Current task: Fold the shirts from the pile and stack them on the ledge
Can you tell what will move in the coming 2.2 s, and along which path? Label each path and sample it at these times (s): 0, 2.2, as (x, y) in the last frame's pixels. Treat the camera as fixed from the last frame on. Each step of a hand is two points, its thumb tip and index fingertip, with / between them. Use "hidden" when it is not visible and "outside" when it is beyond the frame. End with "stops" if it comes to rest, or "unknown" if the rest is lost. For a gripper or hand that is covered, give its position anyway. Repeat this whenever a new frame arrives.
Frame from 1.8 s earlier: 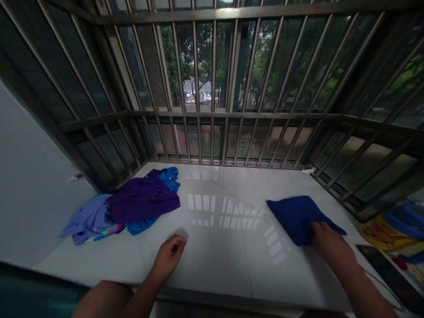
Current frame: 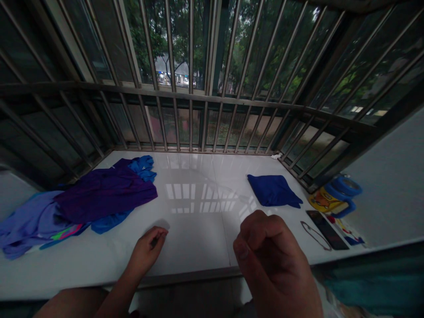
left hand: (166, 233)/(167, 235) (191, 308)/(199, 279)
right hand: (243, 238)/(252, 251) (207, 287)/(228, 315)

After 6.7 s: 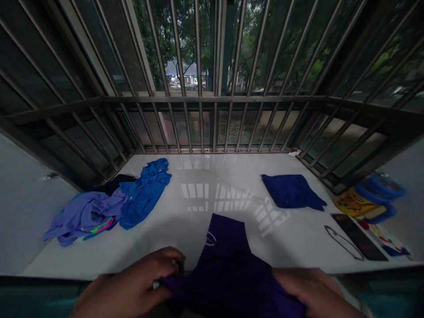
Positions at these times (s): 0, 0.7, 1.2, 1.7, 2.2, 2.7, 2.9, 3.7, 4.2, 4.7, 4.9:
purple T-shirt with pink striped sleeve: (229, 274) (212, 143) (245, 201) (246, 241) (243, 240) (228, 249) (216, 253) (209, 250) (216, 232) (221, 236) (222, 237)
left hand: (171, 279)/(175, 278) (125, 85)/(120, 91) (209, 278)/(210, 281) (216, 243)/(220, 235) (225, 252)/(230, 242) (197, 234)/(199, 231) (148, 230)/(146, 228) unknown
right hand: (279, 302)/(273, 286) (308, 97)/(303, 96) unknown

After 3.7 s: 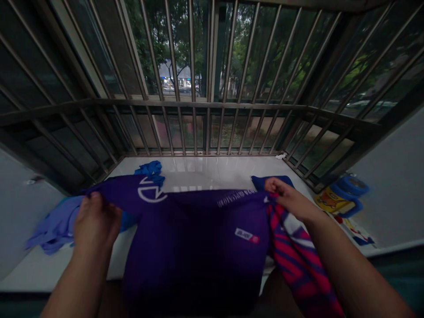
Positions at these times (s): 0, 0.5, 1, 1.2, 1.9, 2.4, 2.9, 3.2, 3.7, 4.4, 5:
purple T-shirt with pink striped sleeve: (202, 247) (208, 232) (214, 235) (215, 236) (209, 237) (209, 236) (209, 238) (209, 238) (214, 240) (211, 240) (202, 237)
right hand: (265, 195)/(267, 192) (228, 217)/(223, 207) (286, 214)/(285, 213) (260, 214)/(260, 208) (225, 222)/(225, 209) (225, 222)/(225, 209) (225, 222)/(225, 209) (225, 221)/(225, 209) (225, 221)/(225, 209) (205, 200)/(208, 198) (197, 188)/(195, 182)

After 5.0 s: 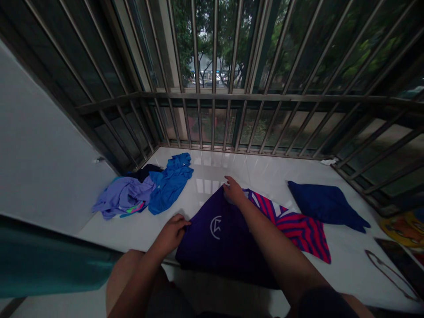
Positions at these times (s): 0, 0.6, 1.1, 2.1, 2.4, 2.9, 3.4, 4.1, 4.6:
left hand: (181, 229)/(192, 224) (229, 203)/(225, 191) (219, 196)/(215, 185) (237, 191)/(232, 193) (243, 198)/(240, 199) (238, 190)/(238, 185) (239, 188)/(239, 182) (242, 216)/(239, 217) (231, 225)/(232, 221)
right hand: (225, 186)/(224, 179) (247, 235)/(247, 218) (293, 211)/(298, 212) (278, 232)/(273, 225) (251, 253)/(252, 242) (255, 263)/(255, 260) (281, 227)/(276, 227) (261, 245)/(256, 242) (268, 252)/(258, 237)

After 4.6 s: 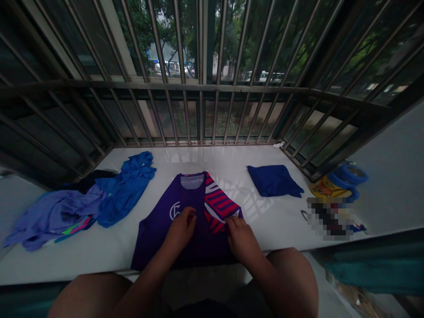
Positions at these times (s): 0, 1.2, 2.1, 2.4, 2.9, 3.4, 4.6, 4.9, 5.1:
purple T-shirt with pink striped sleeve: (195, 225) (191, 227) (195, 227) (196, 226) (195, 223) (193, 224) (195, 235) stops
left hand: (194, 218)/(196, 213) (175, 241)/(178, 241) (176, 206)/(181, 197) (181, 186)/(184, 179) (177, 177)/(179, 176) (178, 176)/(177, 176) (163, 247)/(161, 231) (168, 233)/(168, 220) (168, 219)/(169, 212)
right hand: (230, 233)/(222, 222) (227, 227)/(223, 224) (236, 207)/(231, 202) (207, 189)/(204, 179) (207, 176)/(207, 171) (207, 173)/(208, 173) (213, 240)/(208, 228) (219, 227)/(215, 218) (218, 231)/(215, 221)

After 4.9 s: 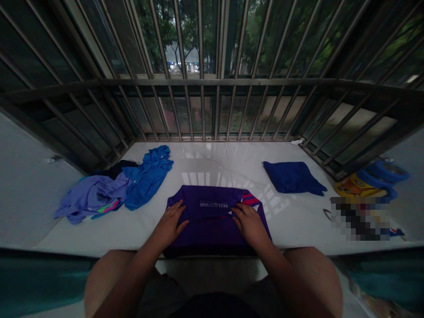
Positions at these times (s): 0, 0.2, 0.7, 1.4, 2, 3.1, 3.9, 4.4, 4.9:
purple T-shirt with pink striped sleeve: (213, 221) (213, 222) (213, 222) (214, 216) (216, 221) (218, 222) (215, 201) (229, 200) (228, 198)
left hand: (186, 220)/(185, 208) (186, 208)/(187, 202) (185, 188)/(184, 188) (189, 179)/(184, 177) (173, 230)/(179, 225) (158, 251)/(167, 241) (174, 186)/(171, 189) (173, 185)/(172, 189) (191, 189)/(190, 186)
right hand: (235, 219)/(231, 210) (234, 222)/(231, 213) (248, 193)/(242, 191) (244, 179)/(243, 178) (259, 232)/(251, 228) (286, 251)/(274, 243) (255, 193)/(259, 194) (267, 188)/(274, 186) (263, 189)/(258, 185)

